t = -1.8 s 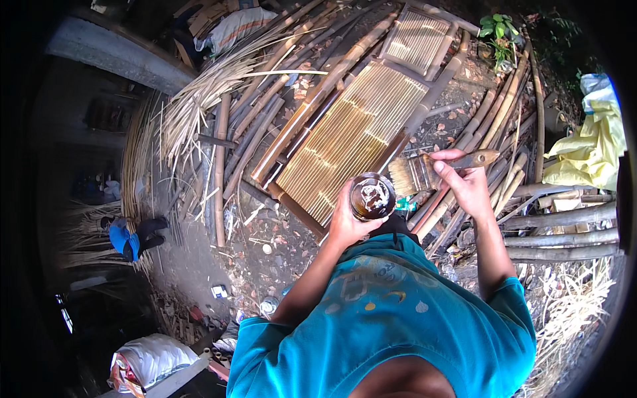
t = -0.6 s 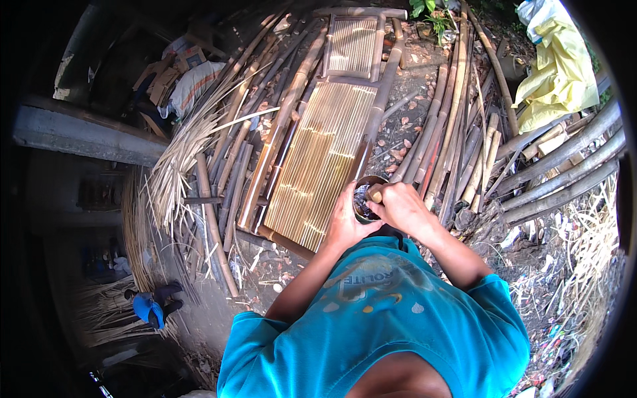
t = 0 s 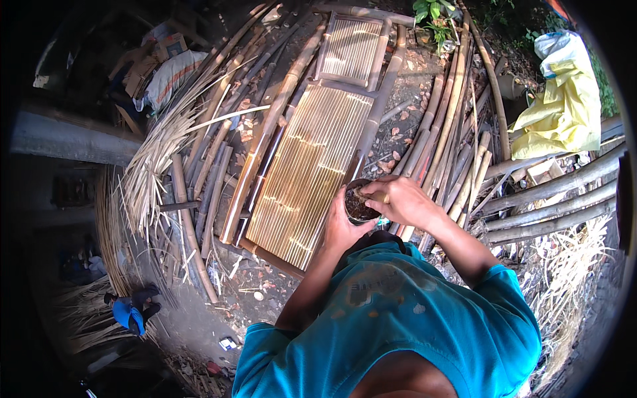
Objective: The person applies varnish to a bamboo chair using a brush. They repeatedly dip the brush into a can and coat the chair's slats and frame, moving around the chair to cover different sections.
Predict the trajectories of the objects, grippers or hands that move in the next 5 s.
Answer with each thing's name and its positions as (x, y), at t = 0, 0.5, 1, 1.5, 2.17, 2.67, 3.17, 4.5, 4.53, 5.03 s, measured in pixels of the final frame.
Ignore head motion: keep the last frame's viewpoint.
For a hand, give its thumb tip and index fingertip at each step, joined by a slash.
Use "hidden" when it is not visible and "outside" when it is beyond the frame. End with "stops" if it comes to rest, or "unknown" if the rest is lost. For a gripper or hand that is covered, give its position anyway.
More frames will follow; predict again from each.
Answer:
green varnish can: (360, 201) (350, 164) (338, 152) (303, 146) (315, 172) (308, 180) (306, 170) (312, 186) (313, 185) (305, 179)
wooden-handled paintbrush: (372, 196) (355, 155) (345, 134) (331, 94) (319, 81) (302, 97) (309, 78) (295, 118) (295, 116) (288, 90)
left hand: (375, 220)/(344, 186) (366, 183)/(334, 151) (354, 166)/(321, 141) (324, 142)/(287, 150) (329, 163)/(306, 190) (320, 174)/(302, 190) (318, 162)/(309, 172) (324, 178)/(313, 187) (324, 178)/(313, 187) (315, 171)/(306, 182)
right hand: (371, 203)/(369, 191) (351, 165)/(347, 158) (342, 135)/(339, 132) (334, 84)/(328, 89) (313, 88)/(313, 87) (301, 99)/(300, 97) (306, 80)/(305, 78) (298, 121)/(292, 119) (297, 117)/(293, 113) (284, 99)/(282, 97)

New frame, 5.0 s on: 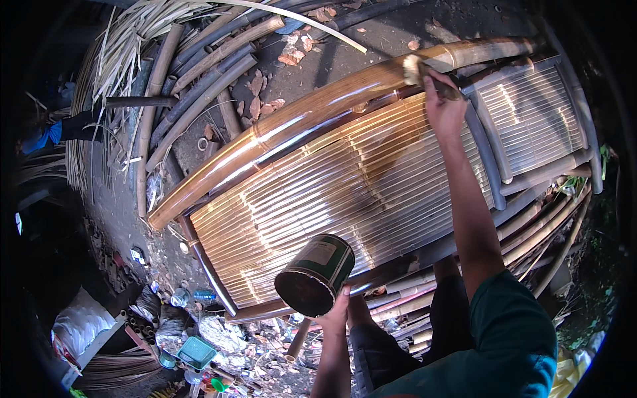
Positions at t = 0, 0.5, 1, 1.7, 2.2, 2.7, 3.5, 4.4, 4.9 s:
green varnish can: (315, 276) (296, 283) (292, 279) (237, 295) (222, 297) (281, 259) (371, 211) (313, 244) (379, 230)
wooden-handled paintbrush: (430, 79) (340, 126) (329, 145) (229, 186) (294, 155) (463, 85) (424, 100) (486, 99) (396, 230)
left hand: (340, 287)/(313, 277) (324, 292)/(298, 283) (318, 289)/(298, 279) (263, 308)/(240, 294) (240, 305)/(226, 296) (302, 274)/(276, 261) (397, 225)/(369, 213) (350, 254)/(286, 241) (397, 247)/(354, 217)
right hand: (407, 83)/(407, 75) (344, 136)/(339, 127) (334, 144)/(339, 129) (237, 184)/(237, 183) (308, 158)/(301, 156) (466, 97)/(461, 93) (430, 100)/(429, 93) (486, 97)/(484, 89) (393, 238)/(391, 222)

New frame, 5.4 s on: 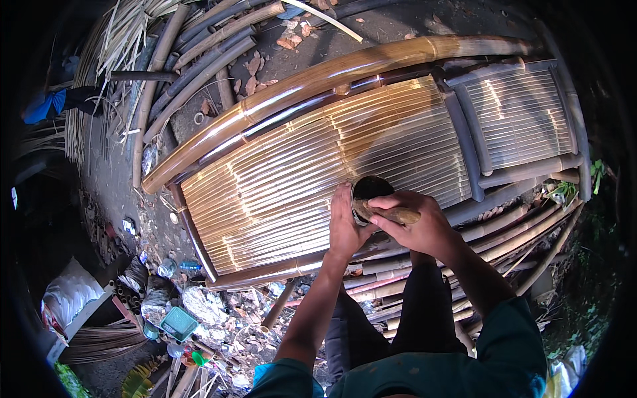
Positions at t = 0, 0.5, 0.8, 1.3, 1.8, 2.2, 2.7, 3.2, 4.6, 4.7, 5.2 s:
green varnish can: (370, 198) (374, 192) (351, 190) (305, 205) (278, 220) (245, 246) (226, 253) (269, 222) (354, 198) (351, 202) (332, 217)
wooden-handled paintbrush: (383, 212) (402, 202) (444, 179) (458, 121) (430, 100) (278, 131) (230, 158) (442, 75) (454, 199) (454, 146) (439, 89)
left hand: (376, 221)/(351, 183) (385, 214)/(359, 177) (374, 207)/(332, 179) (331, 216)/(278, 204) (298, 229)/(261, 223) (266, 250)/(235, 249) (244, 258)/(231, 253) (289, 229)/(277, 223) (376, 207)/(351, 200) (372, 211)/(346, 204) (356, 225)/(334, 218)
right hand: (377, 221)/(373, 204) (398, 208)/(397, 193) (441, 177)/(438, 170) (439, 119)/(440, 117) (416, 93)/(418, 90) (282, 133)/(278, 126) (232, 161)/(227, 150) (437, 78)/(439, 72) (454, 190)/(450, 181) (450, 154)/(449, 147) (438, 95)/(437, 91)

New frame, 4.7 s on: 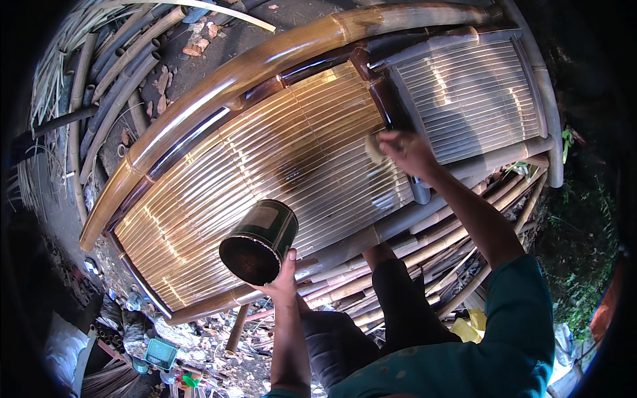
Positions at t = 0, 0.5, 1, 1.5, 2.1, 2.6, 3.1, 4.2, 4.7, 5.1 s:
green varnish can: (259, 242) (244, 258) (213, 282) (186, 304) (190, 294) (212, 273) (266, 262) (244, 249) (201, 258) (199, 268)
wooden-handled paintbrush: (386, 145) (362, 76) (240, 242) (178, 209) (319, 189) (243, 255) (266, 280) (337, 243) (414, 160) (354, 157)
left hand: (283, 249)/(255, 243) (270, 264)/(247, 257) (235, 283)/(211, 282) (202, 307)/(190, 303) (207, 298)/(177, 302) (237, 282)/(191, 269) (286, 272)/(238, 256) (271, 260)/(220, 249) (223, 265)/(200, 256) (224, 272)/(205, 264)
right hand: (382, 156)/(379, 146) (360, 84)/(360, 78) (238, 238)/(234, 231) (177, 215)/(177, 209) (312, 192)/(314, 181) (238, 259)/(237, 239) (261, 282)/(258, 267) (347, 246)/(341, 231) (398, 161)/(399, 153) (354, 159)/(356, 152)

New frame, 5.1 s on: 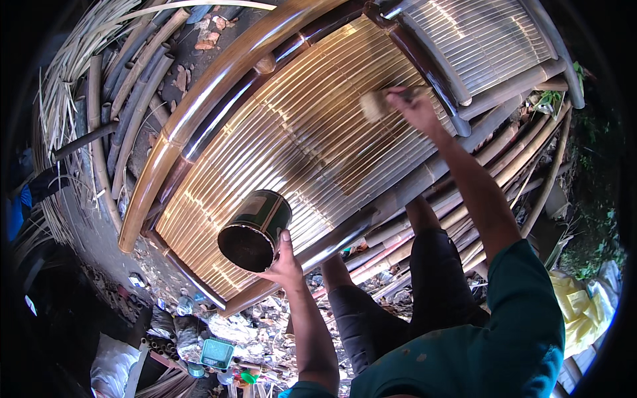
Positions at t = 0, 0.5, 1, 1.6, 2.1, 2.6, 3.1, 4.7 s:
green varnish can: (255, 231) (229, 256) (211, 277) (198, 287) (208, 278) (251, 241) (314, 217) (349, 199)
wooden-handled paintbrush: (390, 100) (292, 228) (267, 267) (223, 235) (310, 179) (418, 169) (496, 121) (424, 190)
left hand: (283, 229)/(260, 226) (251, 255)/(233, 253) (232, 278)/(211, 276) (215, 287)/(199, 285) (229, 279)/(209, 276) (274, 248)/(242, 242) (347, 228)/(287, 208) (375, 213)/(335, 185)
right hand: (391, 102)/(391, 96) (301, 234)/(294, 224) (271, 267)/(264, 259) (225, 230)/(224, 223) (312, 184)/(310, 174) (410, 178)/(415, 169) (489, 123)/(492, 116) (434, 192)/(427, 179)

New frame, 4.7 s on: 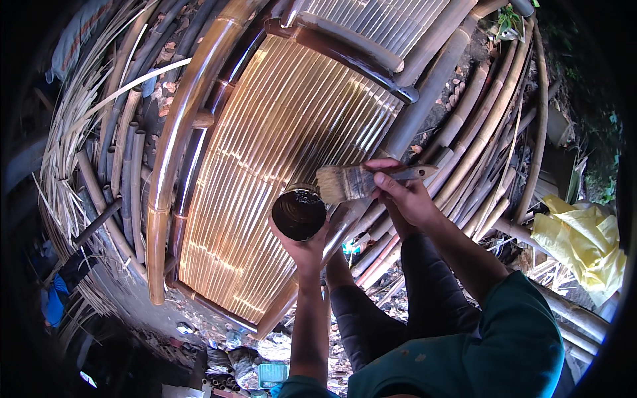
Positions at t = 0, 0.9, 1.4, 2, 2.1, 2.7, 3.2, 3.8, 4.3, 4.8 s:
green varnish can: (301, 212) (246, 261) (267, 247) (248, 263) (238, 273) (220, 305) (215, 294) (238, 256) (255, 239) (269, 216)
wooden-handled paintbrush: (368, 180) (319, 214) (392, 89) (360, 160) (313, 238) (287, 200) (402, 129) (382, 83) (413, 76) (441, 91)
left hand: (331, 217)/(283, 205) (267, 258)/(243, 257) (287, 245)/(268, 246) (269, 262)/(252, 262) (259, 270)/(244, 269) (237, 303)/(221, 301) (233, 298)/(214, 294) (263, 262)/(230, 258) (283, 240)/(256, 240) (300, 217)/(274, 218)
right hand: (377, 179)/(369, 167) (321, 217)/(317, 209) (389, 98)/(393, 94) (360, 170)/(359, 160) (317, 246)/(313, 238) (290, 205)/(286, 197) (383, 136)/(385, 129) (379, 87)/(378, 81) (404, 67)/(409, 63) (435, 87)/(435, 84)

